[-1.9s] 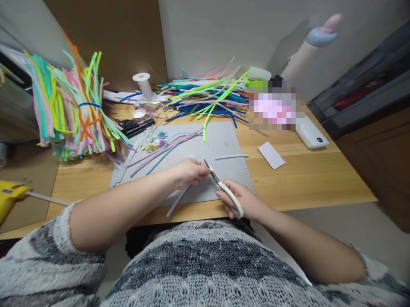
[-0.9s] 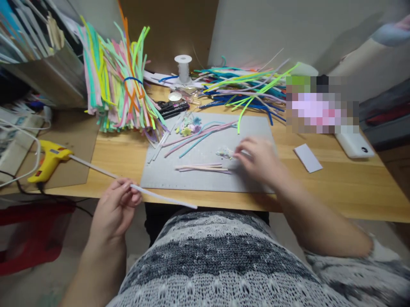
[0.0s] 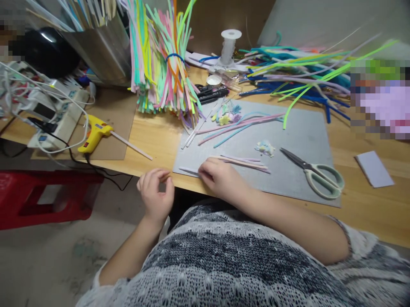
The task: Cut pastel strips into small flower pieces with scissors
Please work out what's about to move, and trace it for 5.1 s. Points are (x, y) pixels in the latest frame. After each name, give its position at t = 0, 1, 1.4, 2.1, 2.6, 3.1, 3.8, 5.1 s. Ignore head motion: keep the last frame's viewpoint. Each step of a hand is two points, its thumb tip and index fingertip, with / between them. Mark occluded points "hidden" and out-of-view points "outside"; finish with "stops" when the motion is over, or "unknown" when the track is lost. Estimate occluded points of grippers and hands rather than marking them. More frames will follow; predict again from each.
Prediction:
white-handled scissors: (311, 170) (311, 170) (311, 170) (311, 170) (311, 170) (311, 170) (311, 166) (329, 175)
lavender pipe cleaner: (193, 173) (207, 176) (210, 175) (209, 176) (209, 176) (258, 182) (320, 182) (382, 147)
left hand: (169, 179)/(169, 175) (178, 183)/(178, 169) (178, 182)/(177, 169) (178, 181)/(176, 169) (178, 181)/(177, 169) (246, 186)/(244, 189) (309, 166)/(295, 171) (315, 153)/(317, 155)
right hand: (201, 173)/(201, 178) (240, 179)/(238, 181) (238, 178)/(236, 177) (238, 181)/(236, 183) (238, 182)/(235, 181) (253, 187)/(251, 186) (315, 177)/(316, 169) (308, 185)/(321, 184)

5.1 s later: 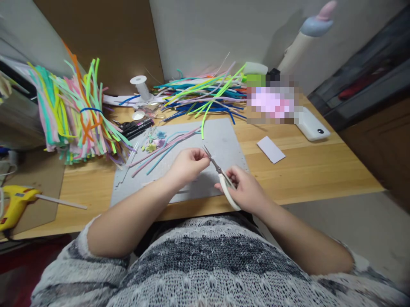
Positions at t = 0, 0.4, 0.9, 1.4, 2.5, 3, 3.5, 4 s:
white-handled scissors: (222, 176) (227, 174) (234, 160) (228, 158) (217, 156) stops
lavender pipe cleaner: (209, 159) (214, 158) (172, 172) (169, 175) stops
pink pipe cleaners: (163, 150) (163, 150) (163, 150) (163, 150) (181, 139) (187, 130) (204, 51) hidden
left hand: (208, 162)/(208, 164) (214, 158)/(213, 162) (172, 156)/(175, 155) (149, 144)/(150, 142) (176, 141)/(174, 134) (174, 144)/(178, 142) (175, 145)/(178, 141) (156, 160)/(152, 159)
right hand: (217, 187)/(227, 182) (220, 179)/(232, 182) (237, 167)/(241, 166) (235, 166)/(237, 162) (192, 136)/(189, 133) (202, 114)/(201, 122) (241, 67)/(244, 70) (178, 141)/(176, 138)

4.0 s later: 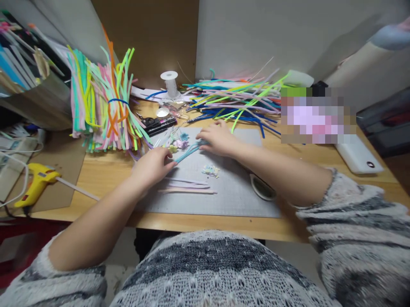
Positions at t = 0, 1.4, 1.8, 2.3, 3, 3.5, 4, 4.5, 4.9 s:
light blue pipe cleaner: (188, 154) (189, 149) (200, 129) (191, 183) (149, 211) (145, 210) (145, 211) (147, 212) (161, 212)
light blue pipe cleaner: (187, 151) (205, 80) hidden hidden hidden hidden hidden hidden hidden
left hand: (176, 163)/(171, 160) (180, 115)/(180, 116) unknown
right hand: (201, 146)/(198, 141) (203, 140)/(202, 141) (230, 126)/(227, 129) (228, 167)/(221, 171) (164, 210)/(160, 208) (160, 211)/(159, 213) (159, 212)/(158, 214) (161, 213)/(159, 214) (180, 208)/(180, 212)

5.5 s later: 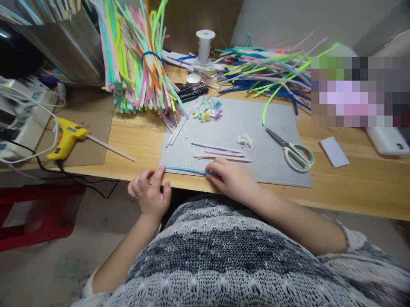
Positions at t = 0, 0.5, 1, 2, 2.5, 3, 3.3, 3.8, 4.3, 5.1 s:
white-handled scissors: (290, 148) (290, 148) (290, 148) (290, 148) (290, 148) (279, 146) (279, 146) (284, 163) (242, 172) (231, 173)
light blue pipe cleaner: (202, 172) (201, 173) (200, 172) (255, 132) (297, 136) (270, 138) (264, 138) (262, 128) (239, 149) (212, 148)
left hand: (168, 181)/(163, 167) (167, 182)/(163, 167) (168, 183)/(163, 168) (258, 143)/(247, 146) (301, 140)/(285, 146) (273, 140)/(264, 146) (264, 140)/(260, 145) (268, 130)/(257, 136) (238, 155)/(234, 157) (217, 156)/(212, 158)
right hand: (210, 175)/(207, 174) (208, 172)/(207, 175) (208, 172)/(206, 173) (259, 145)/(258, 144) (297, 140)/(297, 141) (293, 153)/(291, 149) (291, 151)/(297, 149) (285, 178)/(281, 169) (244, 190)/(254, 188) (225, 183)/(235, 192)

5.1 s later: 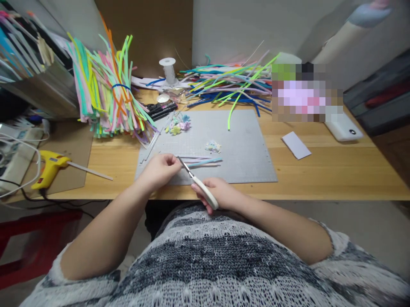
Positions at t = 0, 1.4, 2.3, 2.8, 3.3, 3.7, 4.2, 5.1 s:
white-handled scissors: (196, 181) (249, 134) stops
light blue pipe cleaner: (176, 160) (153, 187) (157, 184) (167, 184) (166, 184) (167, 184) (152, 189) (166, 182)
left hand: (182, 167)/(178, 170) (132, 194)/(128, 189) (142, 195)/(140, 184) (142, 195)/(139, 183) (142, 195)/(140, 184) (142, 196)/(140, 183) (184, 185)/(185, 176) (172, 199)/(161, 180)
right hand: (187, 190)/(201, 198) (164, 187)/(164, 191) (167, 185)/(168, 187) (195, 182)/(194, 185) (191, 184)/(190, 186) (193, 181)/(193, 185) stops

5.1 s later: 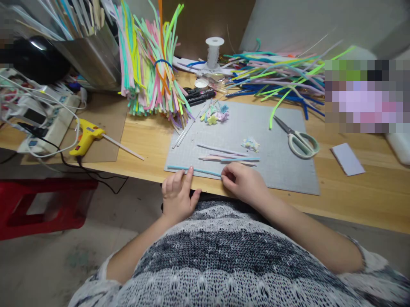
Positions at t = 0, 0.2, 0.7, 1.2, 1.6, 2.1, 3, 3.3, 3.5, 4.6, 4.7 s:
white-handled scissors: (295, 136) (295, 136) (295, 136) (295, 136) (295, 136) (295, 136) (296, 133) (346, 131) (334, 157) (318, 169) (321, 169)
light blue pipe cleaner: (196, 171) (196, 171) (196, 173) (197, 172) (193, 166) (185, 173) (258, 160) (256, 160) (264, 159) (271, 158) (271, 158)
left hand: (200, 190)/(192, 168) (199, 189)/(192, 168) (197, 190)/(190, 170) (197, 189)/(191, 170) (217, 183)/(220, 173) (220, 177)/(220, 177) (283, 154)/(278, 155) (291, 137)/(288, 139) (304, 135)/(302, 136) (316, 147)/(318, 146) (318, 148)/(318, 145)
right hand: (225, 176)/(225, 180) (225, 177)/(225, 180) (225, 177)/(225, 180) (226, 177)/(226, 180) (225, 177)/(226, 179) (227, 178)/(227, 180) (297, 144)/(304, 144) (346, 144)/(313, 139) (333, 173)/(303, 164) (304, 175)/(308, 181) (305, 173)/(309, 180)

